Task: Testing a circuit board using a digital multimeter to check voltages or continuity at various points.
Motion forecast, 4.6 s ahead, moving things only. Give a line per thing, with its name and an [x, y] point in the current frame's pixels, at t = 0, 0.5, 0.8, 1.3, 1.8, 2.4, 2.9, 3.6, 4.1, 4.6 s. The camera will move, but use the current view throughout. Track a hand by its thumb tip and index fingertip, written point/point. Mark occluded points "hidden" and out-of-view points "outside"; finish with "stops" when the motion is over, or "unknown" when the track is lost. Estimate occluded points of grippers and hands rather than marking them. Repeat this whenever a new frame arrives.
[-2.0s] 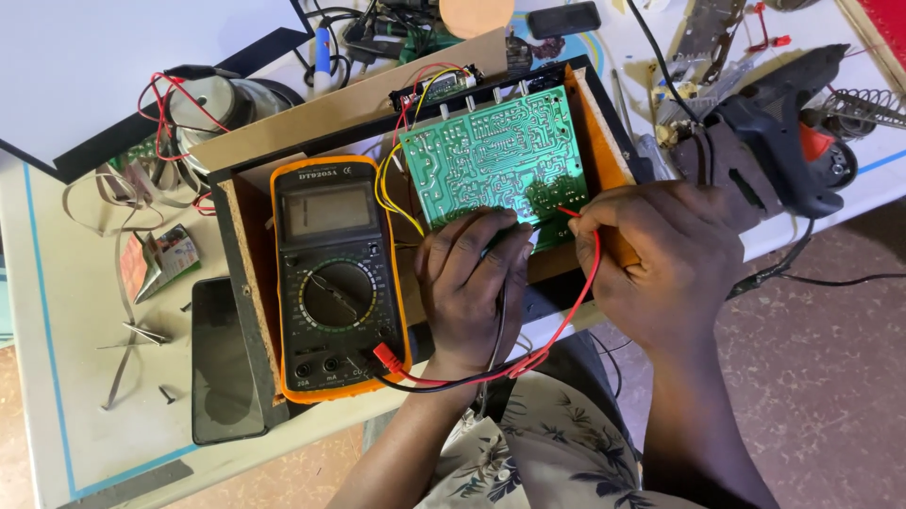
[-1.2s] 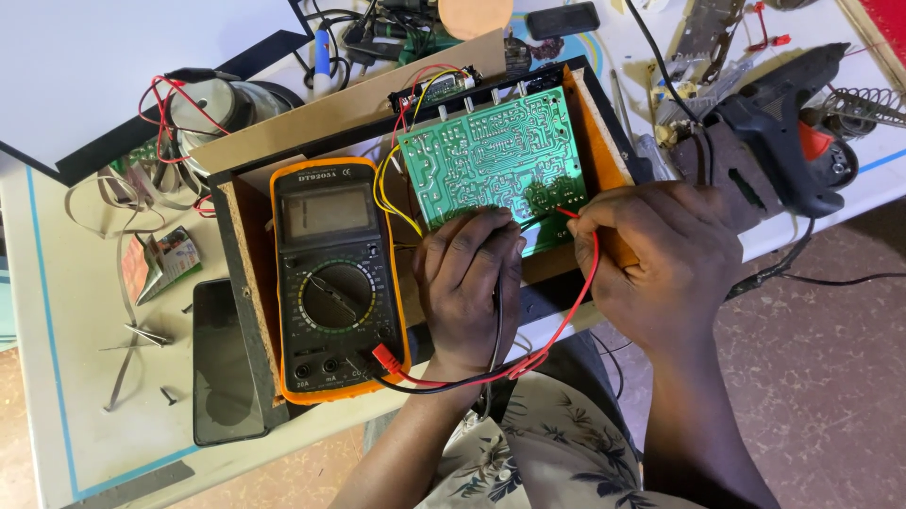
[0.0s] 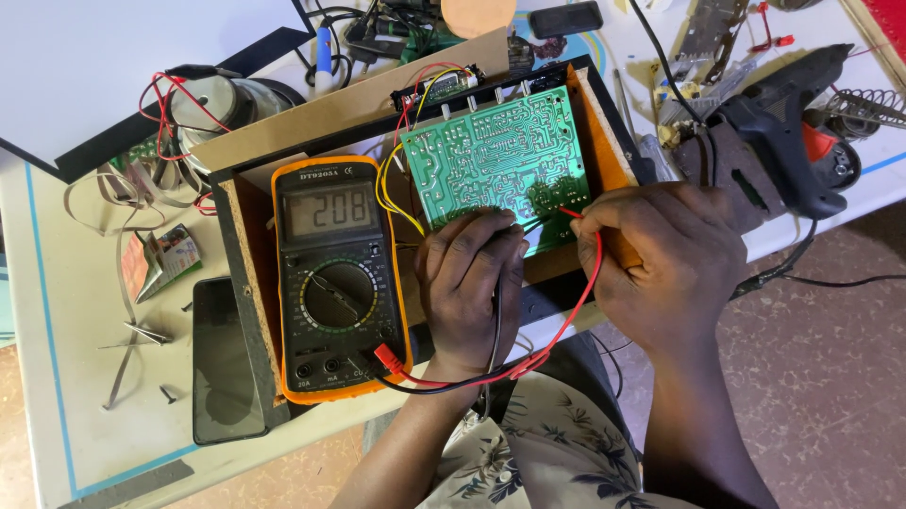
red multimeter test lead: [576, 308] [576, 308] [577, 309] [577, 310] [577, 310] [576, 309] [576, 309] [578, 309] [587, 324] [582, 313]
left hand: [516, 239]/[523, 236] [517, 242]/[522, 237] [516, 240]/[522, 234] [515, 240]/[521, 234] [516, 240]/[521, 235] [510, 253]/[517, 244] [502, 247]/[508, 239] [506, 256]/[511, 246] [508, 263]/[514, 252] [513, 261]/[519, 247]
right hand: [596, 211]/[589, 228] [596, 211]/[589, 228] [598, 214]/[588, 229] [597, 213]/[586, 232] [585, 207]/[583, 228] [582, 204]/[583, 227] [586, 208]/[582, 226] [589, 208]/[586, 227] [601, 256]/[597, 257] [598, 237]/[592, 241]

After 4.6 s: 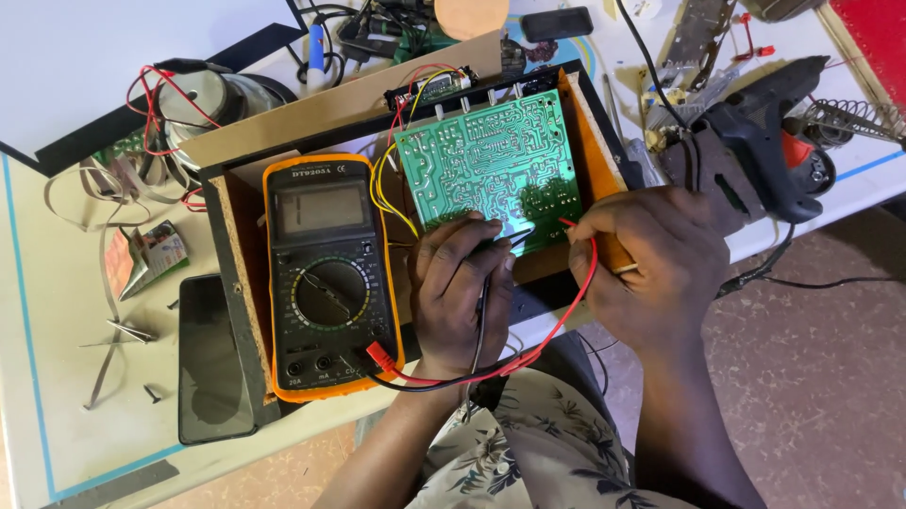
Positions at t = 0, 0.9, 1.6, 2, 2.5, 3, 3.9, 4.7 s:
red multimeter test lead: [571, 311] [582, 303] [584, 309] stops
black multimeter test lead: [481, 328] [511, 310] [504, 311] [493, 315] stops
left hand: [504, 259]/[510, 246] [531, 230]/[539, 221] [524, 231]/[527, 224] [513, 234]/[517, 226] stops
right hand: [586, 236]/[581, 241] [603, 222]/[591, 222] [599, 222]/[596, 231] [597, 217]/[596, 222] [596, 208]/[603, 210] [600, 206]/[603, 214] [591, 204]/[597, 216] [592, 205]/[594, 216]

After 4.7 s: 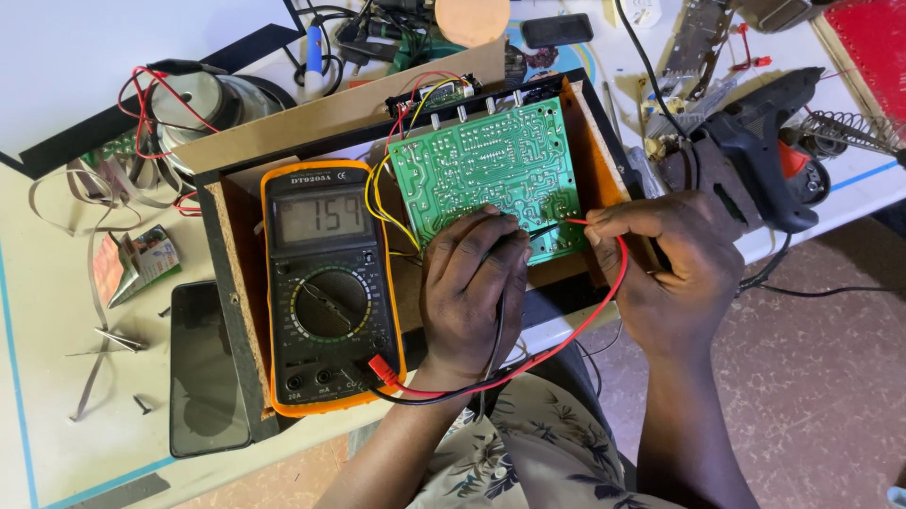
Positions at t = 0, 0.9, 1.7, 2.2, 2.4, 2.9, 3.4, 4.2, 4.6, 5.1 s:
red multimeter test lead: [592, 320] [593, 317] [592, 328] [596, 328] [598, 324] [595, 325] [555, 376] [541, 433] [538, 422] [593, 393]
black multimeter test lead: [500, 327] [503, 326] [499, 327] [498, 331] [501, 329] [473, 353] [468, 357] [440, 401] [438, 397] [427, 403]
left hand: [521, 246]/[525, 238] [530, 242]/[533, 236] [526, 244]/[527, 233] [528, 252]/[533, 241] [530, 260]/[536, 248] [505, 290]/[507, 275] [491, 296]/[498, 282] [496, 361]/[496, 344] [499, 353]/[493, 342] [494, 347]/[487, 345]
right hand: [597, 215]/[600, 226] [596, 211]/[606, 222] [579, 230]/[593, 239] [593, 225]/[606, 243] [603, 225]/[609, 241] [606, 220]/[605, 228] [551, 292]/[545, 278] [513, 360]/[523, 344] [512, 353]/[519, 344] [593, 298]/[589, 308]

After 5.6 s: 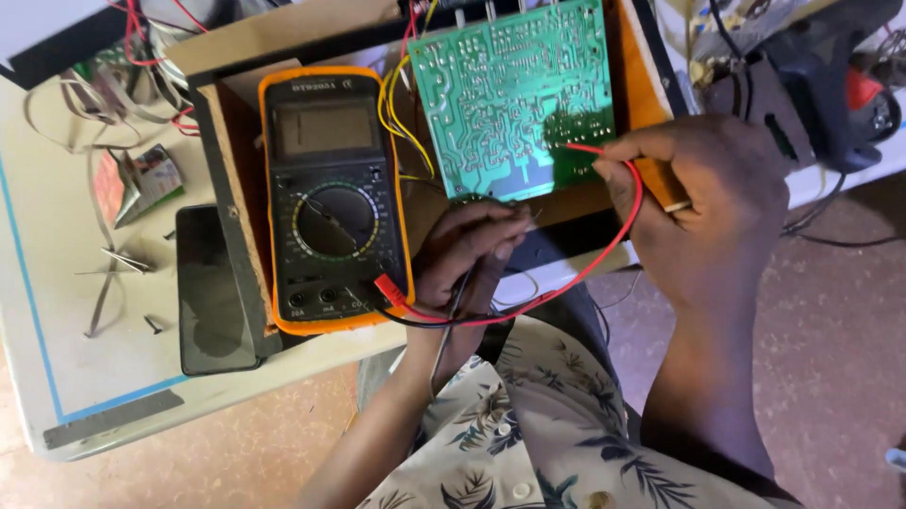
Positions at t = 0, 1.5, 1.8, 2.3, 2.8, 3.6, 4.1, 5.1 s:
black multimeter test lead: [452, 314] [486, 270] stops
left hand: [500, 244]/[523, 223] [503, 176]/[522, 174] stops
right hand: [604, 154]/[617, 149] [566, 155]/[585, 158] [566, 159]/[589, 162] [566, 153]/[585, 161] [564, 153]/[584, 163] [561, 158]/[579, 167] [561, 158]/[576, 168] [558, 167]/[575, 169]

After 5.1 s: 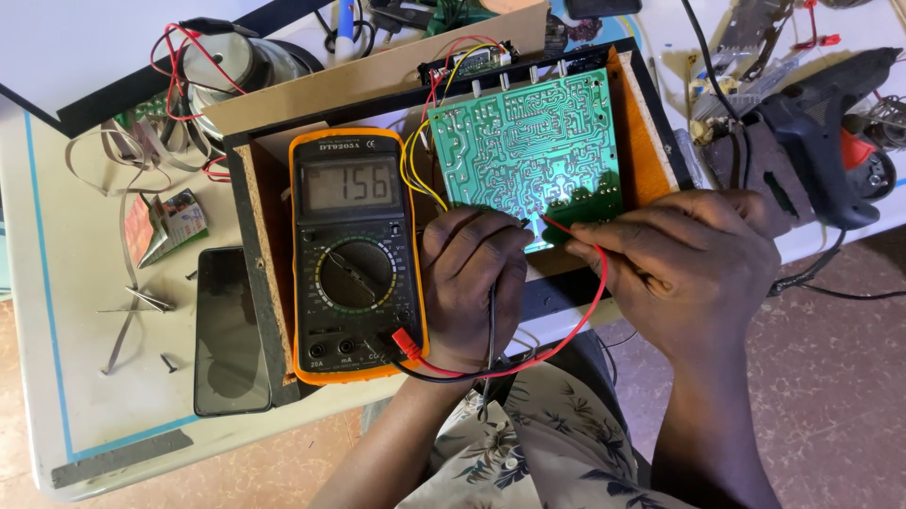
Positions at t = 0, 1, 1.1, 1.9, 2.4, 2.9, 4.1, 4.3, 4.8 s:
red multimeter test lead: [576, 328] [582, 322] [580, 322] [580, 322] [585, 330] [597, 332] [565, 223] [542, 207] [609, 283]
black multimeter test lead: [491, 327] [497, 324] [497, 324] [498, 326] [495, 351] [478, 400] [545, 393] [532, 377] [518, 386]
green circuit board: [525, 164] [525, 164] [525, 164] [525, 164] [525, 164] [525, 164] [524, 173] [531, 173] [572, 250]
left hand: [513, 238]/[532, 235] [519, 238]/[538, 231] [517, 238]/[536, 230] [516, 239]/[538, 232] [519, 281]/[538, 265] [505, 330]/[518, 311] [520, 362]/[554, 305] [523, 340]/[520, 284] [508, 318]/[462, 247]
right hand: [563, 226]/[579, 230] [577, 216]/[593, 222] [575, 217]/[591, 224] [575, 214]/[590, 223] [589, 214]/[605, 210] [615, 213]/[606, 207] [579, 128]/[565, 68] [555, 147]/[565, 76] [693, 188]/[673, 175]

